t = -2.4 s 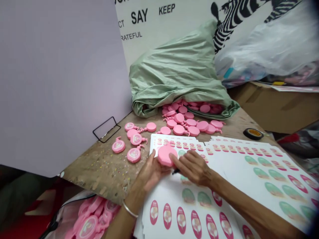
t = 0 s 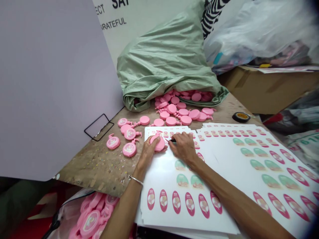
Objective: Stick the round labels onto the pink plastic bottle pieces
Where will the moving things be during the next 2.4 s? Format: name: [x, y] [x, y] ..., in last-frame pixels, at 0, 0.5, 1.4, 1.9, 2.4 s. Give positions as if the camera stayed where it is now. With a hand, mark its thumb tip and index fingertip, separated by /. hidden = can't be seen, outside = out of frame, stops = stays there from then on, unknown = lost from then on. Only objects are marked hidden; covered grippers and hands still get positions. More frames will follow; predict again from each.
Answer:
pink plastic bottle piece: [158, 143] [156, 142] [162, 152] stops
small black blade tool: [172, 140] [173, 142] [177, 149] stops
round pink label: [167, 142] [165, 142] [162, 152] stops
left hand: [161, 138]/[160, 136] [157, 136]/[158, 136] [151, 140]/[162, 139] unknown
right hand: [170, 141]/[172, 141] [168, 142]/[172, 142] [169, 150]/[167, 147] stops

